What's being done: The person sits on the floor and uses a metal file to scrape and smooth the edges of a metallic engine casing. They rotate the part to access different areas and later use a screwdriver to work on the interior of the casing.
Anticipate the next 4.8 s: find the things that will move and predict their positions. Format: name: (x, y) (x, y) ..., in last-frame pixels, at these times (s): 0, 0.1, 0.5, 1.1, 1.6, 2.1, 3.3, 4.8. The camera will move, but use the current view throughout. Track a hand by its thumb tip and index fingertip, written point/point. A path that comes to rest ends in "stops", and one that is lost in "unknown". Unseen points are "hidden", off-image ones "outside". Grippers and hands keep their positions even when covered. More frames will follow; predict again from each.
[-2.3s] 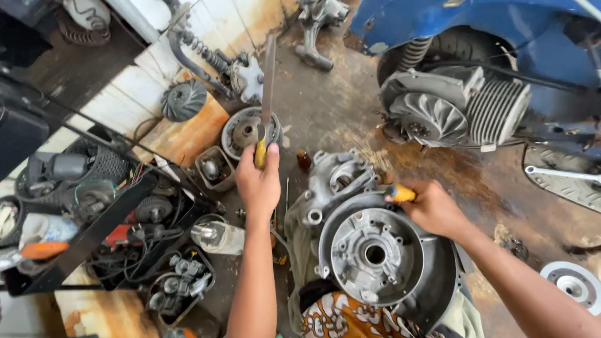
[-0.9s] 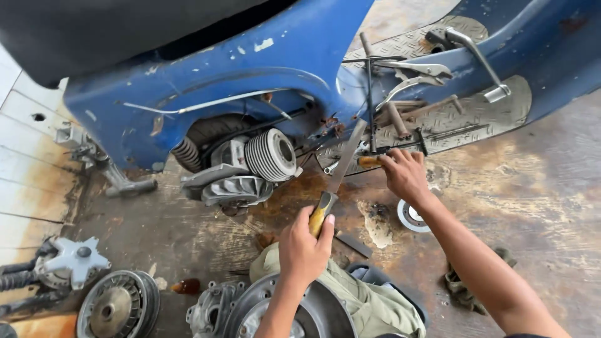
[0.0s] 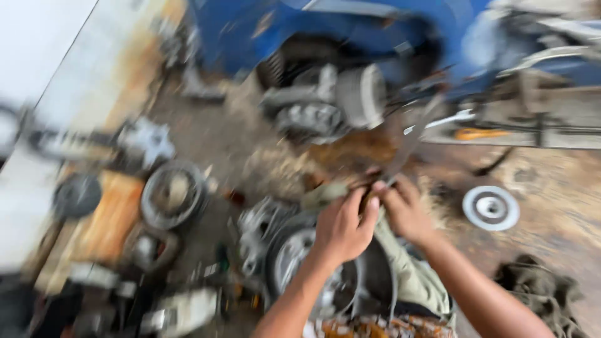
flat metal file with yellow handle: (402, 155) (392, 148) (332, 178) (350, 210) (363, 180) (357, 185) (356, 193) (320, 178)
grey metal engine casing: (310, 263) (310, 263) (316, 269) (307, 279) (287, 262) (289, 265) (292, 262) (283, 267)
left hand: (374, 198)/(371, 193) (333, 203)/(338, 198) (263, 270)/(232, 262) (256, 236)/(252, 216) (249, 202)/(257, 194) (267, 202)/(260, 178) (302, 200)/(301, 182) (232, 225)/(231, 214)
right hand: (369, 185)/(367, 185) (369, 190)/(360, 174) (347, 202)/(345, 189) (365, 231)/(353, 229) (369, 201)/(361, 199) (360, 205)/(355, 200) (353, 221)/(351, 211) (309, 213)/(313, 200)

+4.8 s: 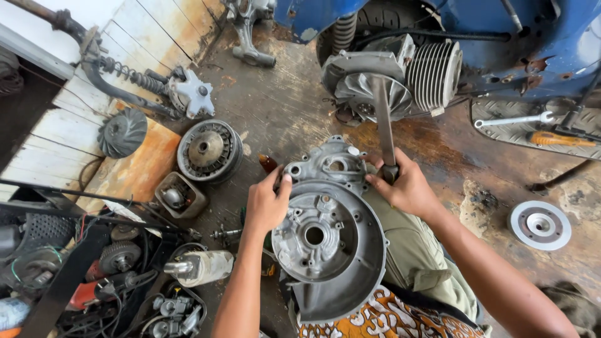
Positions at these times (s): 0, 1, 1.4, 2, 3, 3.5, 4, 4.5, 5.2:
flat metal file with yellow handle: (387, 146) (386, 208) (386, 205) (415, 195) (379, 180) (376, 177) (363, 169) (358, 166) (356, 169)
grey metal engine casing: (327, 227) (331, 235) (331, 237) (334, 238) (349, 237) stops
left hand: (286, 175)/(284, 165) (328, 166)/(322, 164) (326, 169)/(322, 169) (332, 175)/(312, 164) (320, 174)/(312, 167) (320, 175)/(311, 174) stops
right hand: (366, 179)/(374, 167) (412, 232)/(399, 216) (412, 230)/(397, 211) (431, 239)/(421, 204) (409, 223)/(381, 189) (404, 221)/(380, 187) (393, 210)/(366, 177) (389, 205)/(360, 168) (384, 204)/(358, 174)

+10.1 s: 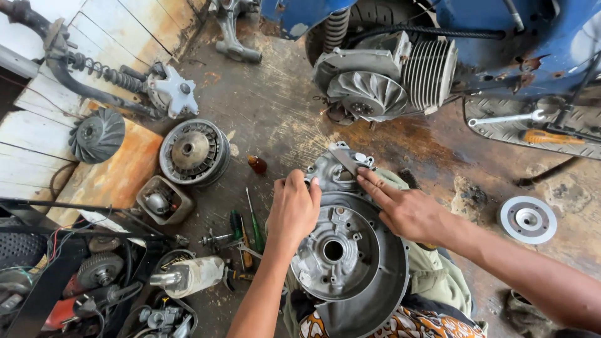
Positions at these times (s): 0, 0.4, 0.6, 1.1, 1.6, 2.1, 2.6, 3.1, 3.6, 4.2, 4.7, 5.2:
flat metal file with yellow handle: (358, 174) (382, 170) (423, 159) (389, 158) (374, 212) (391, 217) (388, 219) (399, 230) (395, 225) (391, 222) (385, 211) (392, 223)
grey metal engine casing: (346, 242) (345, 242) (345, 242) (344, 242) (302, 208) (304, 204) (307, 203) stops
left hand: (314, 182)/(304, 184) (314, 183)/(304, 180) (319, 186)/(296, 171) (300, 227)/(282, 237) (297, 164)/(287, 157) (316, 166)/(293, 144) (322, 166)/(296, 142) stops
right hand: (389, 212)/(359, 176) (403, 207)/(385, 170) (413, 186)/(425, 134) (383, 181)/(378, 168) (368, 236)/(365, 221) (413, 231)/(390, 212) (411, 235)/(385, 216) (416, 241)/(377, 217) (413, 232)/(370, 213) (407, 229)/(366, 209) (400, 218)/(359, 200) (410, 232)/(368, 213)

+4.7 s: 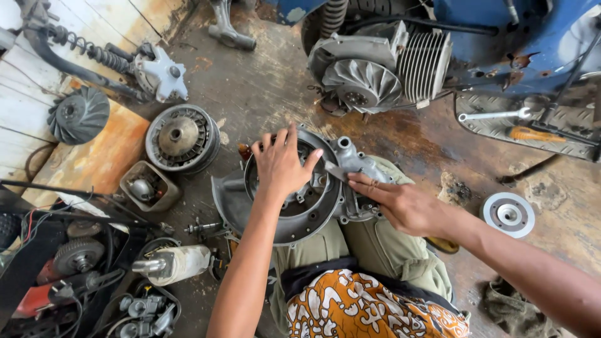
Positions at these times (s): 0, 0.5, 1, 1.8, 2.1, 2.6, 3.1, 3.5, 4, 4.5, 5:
flat metal file with yellow handle: (376, 195) (382, 208) (377, 198) (380, 209) (383, 209) (382, 207) (380, 200) (384, 201) (386, 208) (376, 199) (388, 209)
right hand: (390, 203)/(351, 184) (399, 217)/(359, 197) (391, 203)/(351, 185) (393, 218)/(355, 199) (396, 221)/(357, 200) (397, 214)/(358, 196) (393, 210)/(356, 190) (393, 214)/(359, 191) (395, 217)/(363, 198) (385, 209)/(350, 185) (397, 226)/(363, 198)

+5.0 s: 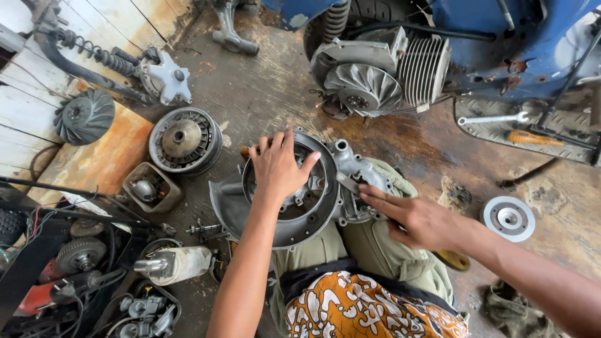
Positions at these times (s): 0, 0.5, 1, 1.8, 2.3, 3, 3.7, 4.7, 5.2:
flat metal file with yellow handle: (385, 208) (416, 221) (389, 225) (381, 225) (381, 225) (381, 227) (378, 225) (377, 226) (377, 221)
left hand: (316, 154)/(289, 131) (316, 154)/(289, 130) (316, 151)/(289, 129) (317, 151)/(289, 129) (317, 154)/(290, 131) (318, 152)/(291, 130) (329, 157)/(289, 131) stops
right hand: (395, 226)/(360, 198) (407, 231)/(394, 192) (381, 217)/(367, 184) (378, 211)/(367, 183) (373, 195)/(363, 174) (374, 198)/(365, 174) (370, 196)/(363, 172) (371, 198)/(363, 175) (371, 190)/(363, 168)

